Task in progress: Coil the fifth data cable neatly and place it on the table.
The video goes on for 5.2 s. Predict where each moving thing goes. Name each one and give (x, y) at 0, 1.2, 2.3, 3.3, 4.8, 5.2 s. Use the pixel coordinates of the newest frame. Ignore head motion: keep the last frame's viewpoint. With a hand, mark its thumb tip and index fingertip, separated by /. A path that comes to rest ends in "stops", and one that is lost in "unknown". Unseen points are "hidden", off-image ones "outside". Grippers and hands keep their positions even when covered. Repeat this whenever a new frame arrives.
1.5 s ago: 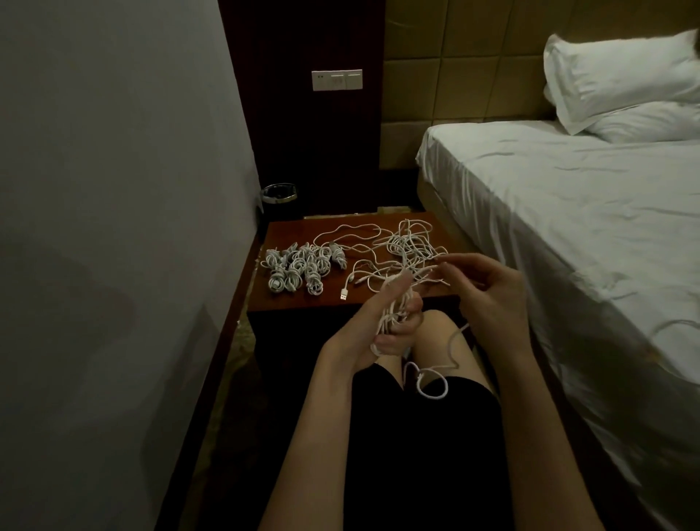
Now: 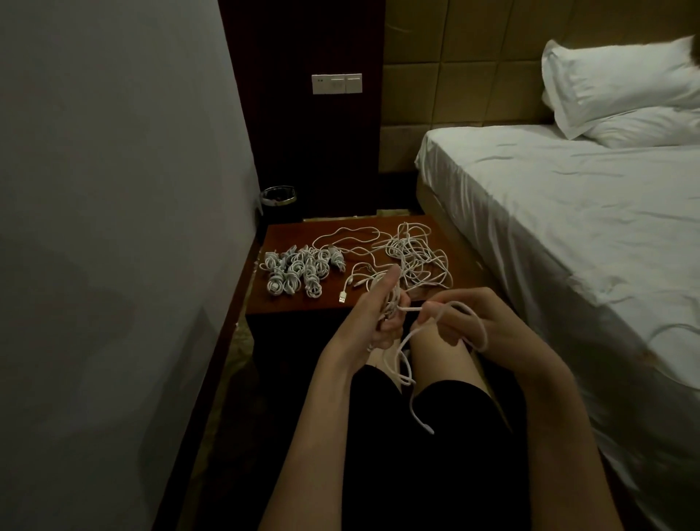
white data cable: (392, 312) (381, 298) (346, 287) (401, 325) (413, 314) (407, 277)
left hand: (402, 266)/(408, 310) (388, 257)/(417, 290) (347, 251)/(358, 271) (401, 268)/(413, 338) (405, 290)/(407, 248) (388, 242)/(387, 217)
right hand: (423, 306)/(414, 324) (409, 307)/(407, 300) (377, 351)/(374, 354) (395, 285)/(396, 315) (406, 292)/(409, 305) (408, 285)/(406, 314)

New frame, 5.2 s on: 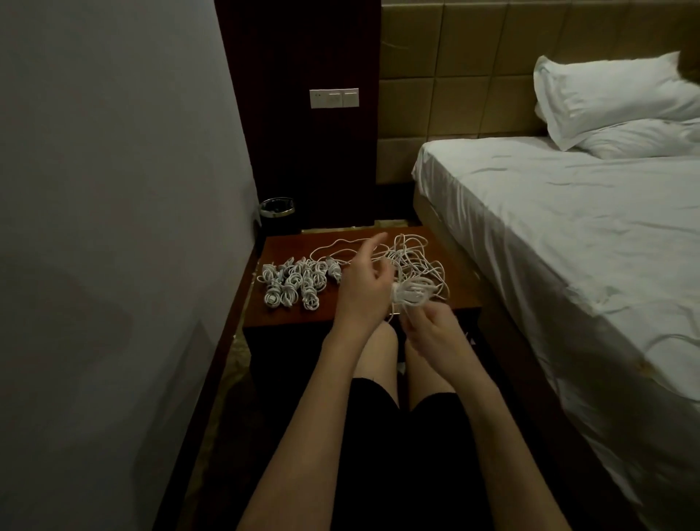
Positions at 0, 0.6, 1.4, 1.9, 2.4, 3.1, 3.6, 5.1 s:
white data cable: (402, 291) (398, 256) (386, 251) (385, 262) (391, 270) (408, 234) (400, 273) (411, 280)
left hand: (383, 256)/(382, 231) (390, 222)/(390, 190) (390, 215)/(393, 202) (385, 225)/(373, 253) (386, 235)/(377, 273) (392, 188)/(405, 204) (405, 226)/(386, 267) (421, 257)/(402, 296)
right hand: (403, 299)/(402, 328) (400, 237)/(394, 250) (385, 276)/(392, 292) (390, 238)/(370, 245) (409, 240)/(386, 249) (383, 271)/(391, 271) (394, 248)/(386, 251) (398, 253)/(387, 269)

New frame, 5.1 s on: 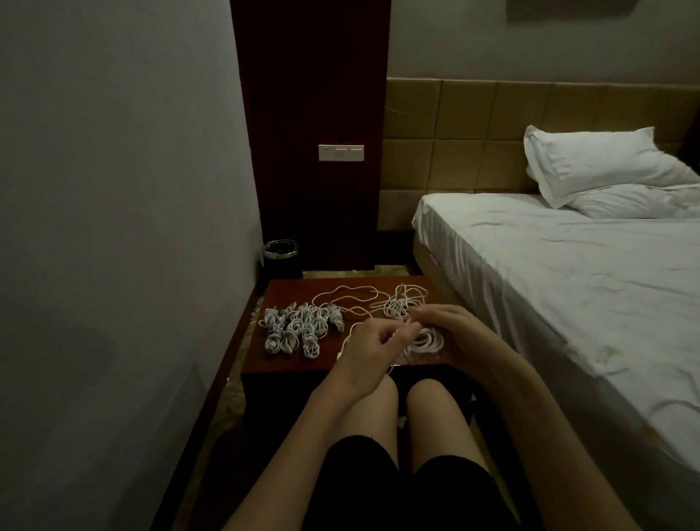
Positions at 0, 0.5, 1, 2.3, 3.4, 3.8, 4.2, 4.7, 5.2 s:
white data cable: (416, 339) (409, 333) (394, 312) (409, 321) (405, 324) (406, 324) (399, 329) (400, 335) (399, 338)
left hand: (426, 318)/(406, 353) (420, 328)/(421, 333) (405, 302)/(415, 303) (418, 317)/(412, 316) (413, 320)/(418, 306) (416, 321)/(419, 306) (411, 324)/(417, 314) (404, 324)/(422, 324) (409, 322)/(425, 322)
right hand: (403, 312)/(392, 326) (422, 319)/(421, 307) (437, 308)/(435, 304) (428, 320)/(429, 303) (429, 316)/(414, 315) (425, 313)/(407, 314) (406, 316)/(401, 314) (406, 320)/(402, 324) (417, 315)/(399, 311)

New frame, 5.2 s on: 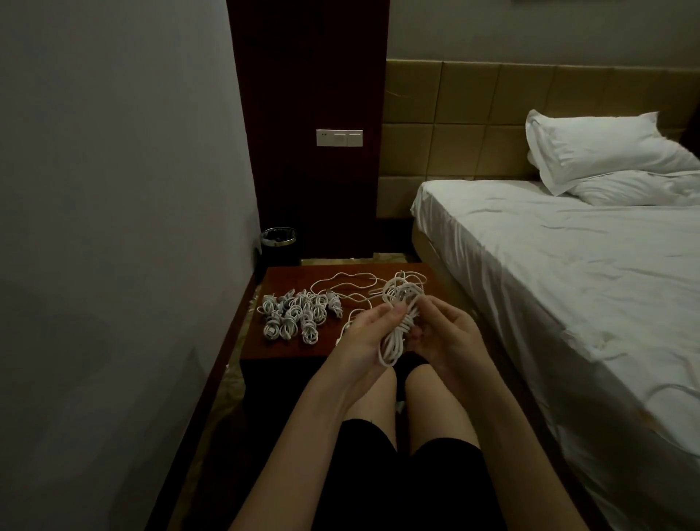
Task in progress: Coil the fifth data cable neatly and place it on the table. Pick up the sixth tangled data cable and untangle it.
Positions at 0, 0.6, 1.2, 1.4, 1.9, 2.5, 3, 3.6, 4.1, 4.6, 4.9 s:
white data cable: (399, 321) (405, 308) (371, 312) (353, 313) (323, 316) (324, 329) stops
white data cable: (350, 281) (350, 281) (350, 281) (350, 281) (350, 281) (350, 281) (351, 291) (352, 257) (367, 258) (310, 215) (322, 204)
left hand: (409, 306)/(425, 306) (406, 303)/(405, 291) (368, 315)/(370, 301) (350, 316)/(349, 305) (315, 319)/(314, 314) (318, 311)/(320, 307) (350, 308)/(349, 298) (332, 229)/(343, 226) (357, 237)/(366, 242) (330, 187)/(342, 201) (350, 175)/(360, 188)
right hand: (417, 299)/(398, 295) (425, 294)/(416, 291) (372, 314)/(375, 300) (355, 315)/(356, 306) (327, 317)/(327, 310) (349, 312)/(344, 311) (360, 304)/(358, 304) (392, 261)/(385, 271) (368, 241)/(368, 237) (393, 270)/(397, 269) (333, 248)/(328, 247)

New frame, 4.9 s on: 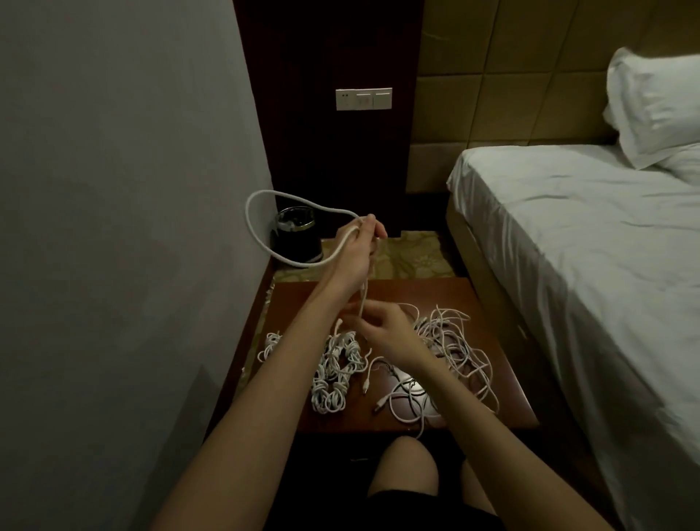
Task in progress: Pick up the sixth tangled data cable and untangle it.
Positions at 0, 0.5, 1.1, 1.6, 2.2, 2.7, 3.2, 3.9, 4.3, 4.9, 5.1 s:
white data cable: (334, 232) (337, 264) (385, 252) (376, 283) (393, 406) (377, 459) (406, 397) (387, 438) (399, 468) (431, 499) (424, 486)
coiled white cable bundle: (353, 353) (368, 354) (382, 359) stops
left hand: (370, 215)/(384, 238) (366, 259)/(373, 274) (385, 248)/(396, 274) (388, 276)/(396, 285) (413, 334)/(392, 392) (419, 390)/(391, 443) (396, 385)/(443, 420) (359, 400)/(387, 443) (399, 434)/(422, 500) outside outside
right hand: (345, 318)/(338, 313) (416, 277)/(397, 305) (430, 238)/(426, 227) (442, 286)/(425, 292) (468, 347)/(446, 376) (417, 400)/(409, 375) (430, 438)/(410, 459) outside outside outside outside

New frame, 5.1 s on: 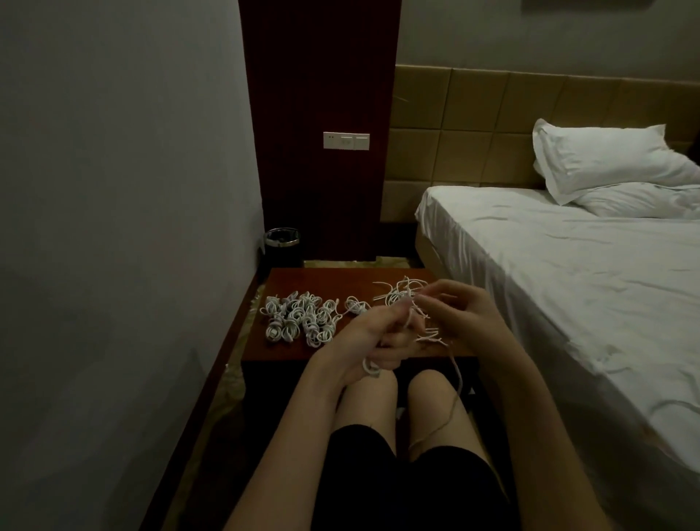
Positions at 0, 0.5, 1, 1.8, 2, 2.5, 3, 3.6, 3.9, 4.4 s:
white data cable: (394, 342) (378, 375) (353, 385) (377, 386) (381, 395) (384, 397) (388, 386) (370, 378) (342, 378) (369, 388)
left hand: (410, 292)/(426, 329) (360, 324)/(387, 341) (331, 325)/(351, 350) (385, 335)/(401, 377) (393, 343)/(401, 388) (409, 351)/(409, 389) (393, 341)/(422, 353) (357, 330)/(396, 352) (315, 329)/(336, 355) (361, 335)/(373, 372)
right hand: (414, 304)/(413, 304) (388, 365)/(385, 367) (376, 400)/(379, 403) (362, 402)/(390, 380) (365, 405)/(379, 380) (390, 361)/(386, 357) (405, 353)/(405, 348) (376, 383)/(375, 381) (390, 389)/(388, 389) (350, 415)/(358, 409)

